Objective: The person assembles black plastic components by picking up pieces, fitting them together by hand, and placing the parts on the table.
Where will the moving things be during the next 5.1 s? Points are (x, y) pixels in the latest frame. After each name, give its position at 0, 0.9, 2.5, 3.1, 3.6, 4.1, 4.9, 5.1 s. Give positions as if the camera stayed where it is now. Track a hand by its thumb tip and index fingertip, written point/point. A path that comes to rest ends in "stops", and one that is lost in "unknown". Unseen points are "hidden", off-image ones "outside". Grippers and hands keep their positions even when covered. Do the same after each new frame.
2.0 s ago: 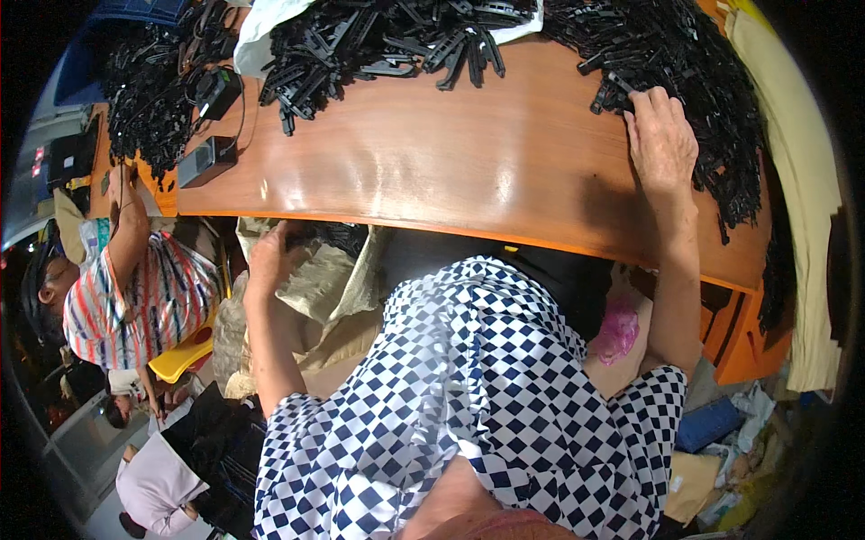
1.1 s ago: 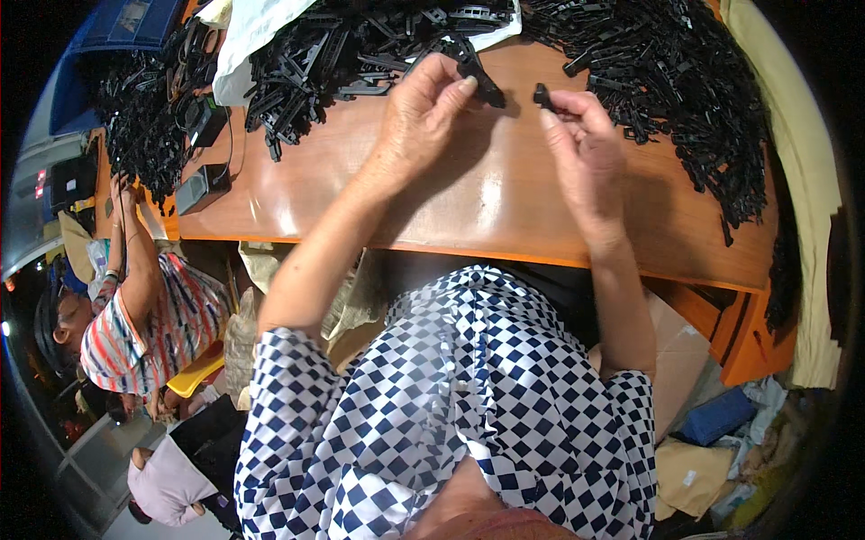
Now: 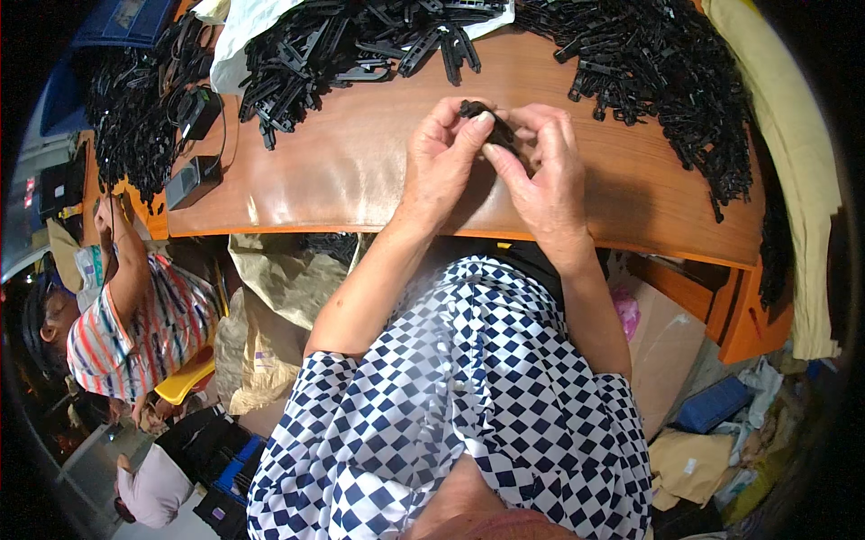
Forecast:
long black plastic housing: (487, 124) (465, 106) (461, 125) (453, 125) (467, 117) (414, 160) (375, 144) (366, 141)
long black plastic housing: (450, 57) (450, 57) (479, 102) (487, 120) (504, 126) (442, 144) hidden hidden
small black plastic lever: hidden hidden (498, 110) (500, 131) (512, 133) hidden hidden hidden
small black plastic lever: hidden hidden (613, 126) (613, 126) (613, 126) (617, 139) (575, 130) (574, 129)
left hand: (487, 119)/(489, 107) (466, 79)/(473, 87) (493, 107)/(481, 98) (489, 116)/(482, 102) (506, 122)/(501, 101) (449, 122)/(455, 104) (454, 140)/(456, 121) (491, 110)/(479, 91)
right hand: (496, 145)/(512, 123) (549, 141)/(552, 121) (501, 124)/(507, 116) (492, 143)/(511, 120) (496, 148)/(509, 134) (624, 150)/(621, 122) (576, 148)/(570, 140) (570, 145)/(559, 134)

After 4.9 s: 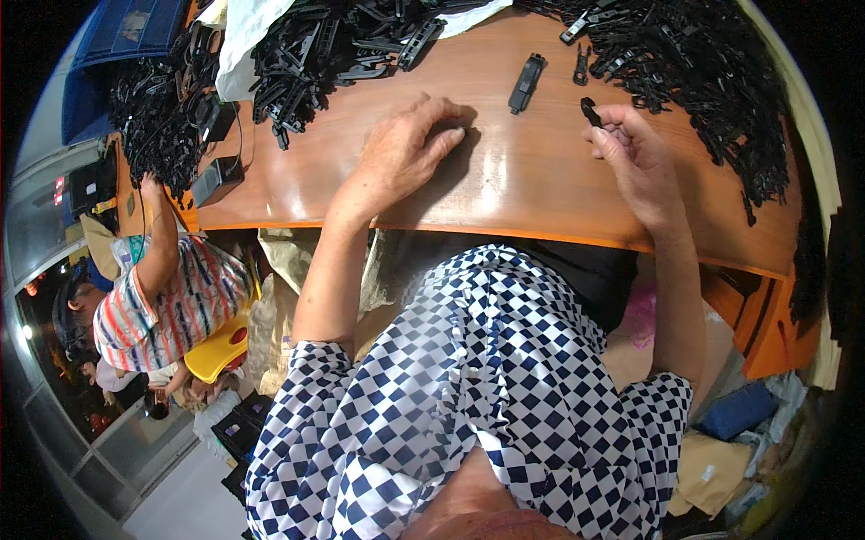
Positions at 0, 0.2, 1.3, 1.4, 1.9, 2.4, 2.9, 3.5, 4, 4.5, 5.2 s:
long black plastic housing: (527, 82) (527, 82) (519, 91) (502, 90) (518, 119) (534, 121) (464, 158) stops
long black plastic housing: (420, 43) (420, 43) (420, 43) (420, 43) (420, 43) (420, 43) (437, 37) (463, 95) (486, 87) (475, 106) (502, 106)
small black plastic lever: (591, 113) (589, 112) (523, 97) (505, 95) (517, 123) (538, 120) hidden hidden hidden hidden hidden
small black plastic lever: (581, 65) (581, 65) (581, 65) (581, 65) (581, 65) (581, 65) (599, 80) (498, 106) (500, 95) (500, 110) (516, 116)
left hand: (466, 127)/(469, 107) (505, 95)/(492, 75) (534, 105)/(524, 77) (528, 102)/(522, 81) (530, 126)/(534, 105) (529, 118)/(539, 99) (437, 56)/(427, 47) (460, 76)/(479, 74) (479, 91)/(497, 76) (500, 108)/(503, 89) (505, 111)/(508, 92)
right hand: (596, 133)/(590, 124) (590, 129)/(579, 118) (549, 109)/(538, 95) (541, 115)/(531, 103) (531, 149)/(532, 128) (536, 153)/(543, 139) (617, 73)/(599, 56) (519, 113)/(506, 84) (518, 112)/(515, 93) (515, 125)/(522, 98) (514, 135)/(530, 131)

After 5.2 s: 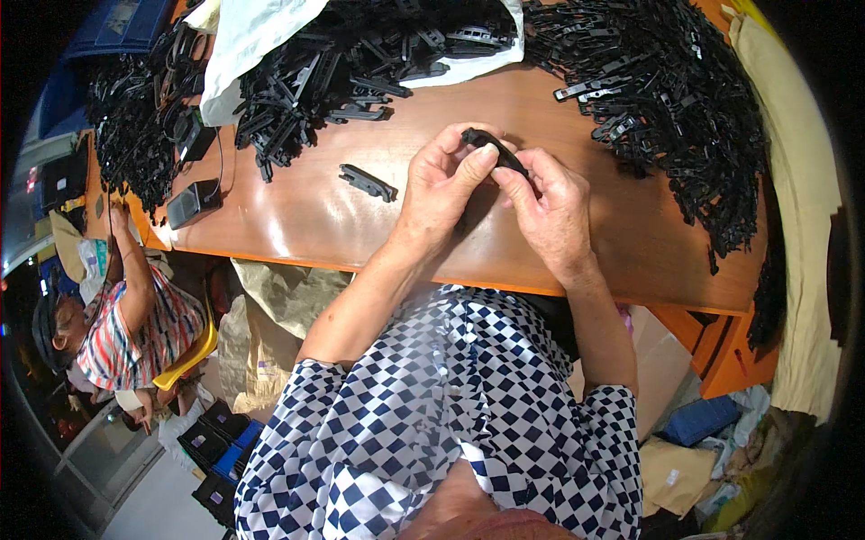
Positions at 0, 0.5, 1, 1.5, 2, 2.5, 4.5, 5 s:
long black plastic housing: (496, 153) (439, 178) stops
long black plastic housing: hidden hidden (318, 124) (412, 138) (443, 142) (443, 121) (475, 164) (475, 164)
small black plastic lever: hidden hidden hidden hidden (530, 49) (452, 129) hidden hidden
left hand: (493, 153)/(497, 133) (358, 150)/(347, 135) (323, 134)/(311, 129) (407, 136)/(409, 119) (433, 134)/(431, 114) (447, 124)/(441, 97) (310, 153)/(305, 145) (287, 137)/(289, 121)
right hand: (498, 174)/(512, 169) (590, 100)/(583, 89) (607, 81)/(598, 74) (605, 50)/(599, 41) (534, 61)/(530, 50) (462, 130)/(451, 120) (629, 121)/(632, 113) (597, 152)/(592, 140)

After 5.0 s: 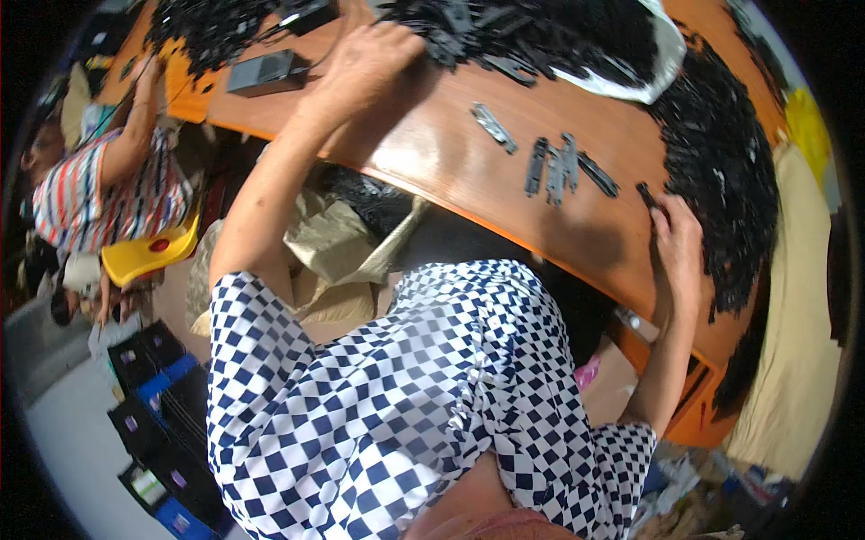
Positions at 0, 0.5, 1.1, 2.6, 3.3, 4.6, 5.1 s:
long black plastic housing: (493, 128) (493, 128) (493, 128) (493, 128) (493, 128) (369, 161) hidden
long black plastic housing: (537, 166) (537, 166) (537, 166) (537, 166) (537, 166) (378, 157) hidden
long black plastic housing: (556, 175) (556, 175) (556, 175) (556, 175) (556, 175) (389, 156) hidden
long black plastic housing: (570, 161) (570, 161) (570, 161) (570, 161) (570, 161) (399, 159) hidden
long black plastic housing: (597, 174) (597, 174) (597, 174) (597, 174) (597, 174) (413, 161) hidden
long black plastic housing: hidden (433, 46) (567, 133) (580, 173) (492, 143) (370, 158) hidden
small black plastic lever: (646, 196) (624, 167) (569, 149) (583, 182) hidden hidden hidden
beige woven sack: (345, 236) (345, 236) (345, 236) (345, 236) (345, 236) (345, 236) (353, 198)
left hand: (401, 60)/(412, 46) (428, 48)/(424, 32) (559, 118)/(560, 117) (580, 164)/(585, 159) (500, 129)/(507, 137) (393, 161)/(381, 148) (305, 145)/(285, 158)
right hand: (661, 210)/(660, 198) (625, 184)/(617, 179) (569, 166)/(560, 159) (568, 187)/(588, 180) (570, 216)/(596, 187) (401, 174)/(395, 147) (432, 248)/(420, 236)

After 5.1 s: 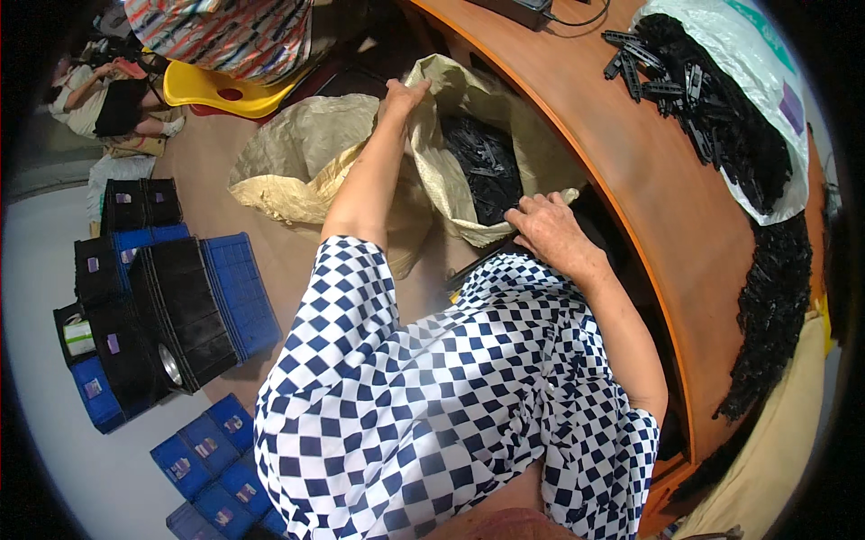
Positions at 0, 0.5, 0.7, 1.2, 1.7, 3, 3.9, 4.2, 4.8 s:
long black plastic housing: hidden hidden hidden hidden hidden (618, 116) (659, 243) (649, 243) (669, 249)
beige woven sack: (480, 151) (483, 166) (478, 184) (488, 171) (478, 165) (443, 153) stops
left hand: (425, 80)/(395, 82) (407, 94)/(399, 101) (403, 91)/(396, 100) (506, 123)/(498, 147) (493, 97)/(502, 100) (610, 134)/(615, 118) (680, 229)/(676, 230) (666, 236)/(659, 235) (674, 249)/(677, 237)
right hand: (521, 237)/(516, 220) (521, 246)/(519, 245) (521, 252)/(520, 252) (520, 245)/(515, 242) (513, 256)/(507, 251) (735, 282)/(746, 270) (673, 269)/(673, 261) (660, 272)/(665, 262) (662, 258)/(673, 257)

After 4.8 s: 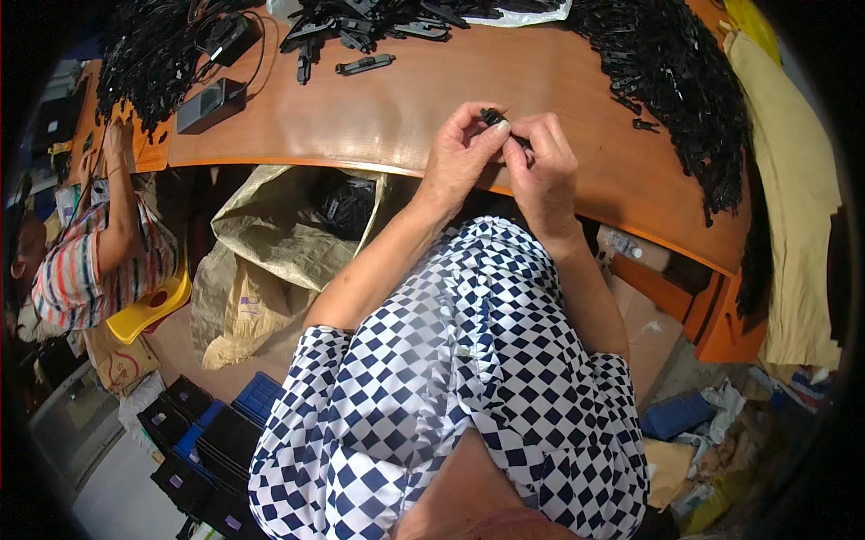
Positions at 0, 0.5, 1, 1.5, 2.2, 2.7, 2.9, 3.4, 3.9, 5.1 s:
long black plastic housing: (503, 128) (478, 130) (482, 141) hidden hidden hidden hidden hidden hidden hidden
long black plastic housing: (365, 63) (365, 63) (365, 63) (365, 63) (362, 67) (416, 95) (422, 107) (448, 97) (444, 102) (373, 160)
small black plastic lever: (515, 138) (487, 145) (490, 148) hidden hidden hidden hidden hidden hidden hidden
small black plastic lever: (646, 126) (646, 126) (646, 126) (646, 126) (623, 103) (422, 117) (433, 115) (449, 109) (452, 113) (372, 167)
left hand: (503, 125)/(504, 111) (466, 124)/(476, 107) (471, 136)/(480, 126) (336, 88)/(332, 71) (353, 82)/(347, 71) (400, 110)/(396, 94) (415, 113)/(412, 96) (465, 113)/(456, 71) (451, 113)/(441, 75) (368, 163)/(370, 138)
right hand: (506, 140)/(513, 131) (469, 167)/(487, 134) (481, 159)/(497, 149) (651, 175)/(653, 169) (616, 112)/(615, 101) (441, 120)/(433, 100) (447, 122)/(441, 101) (469, 111)/(466, 98) (463, 118)/(461, 108) (381, 180)/(405, 161)

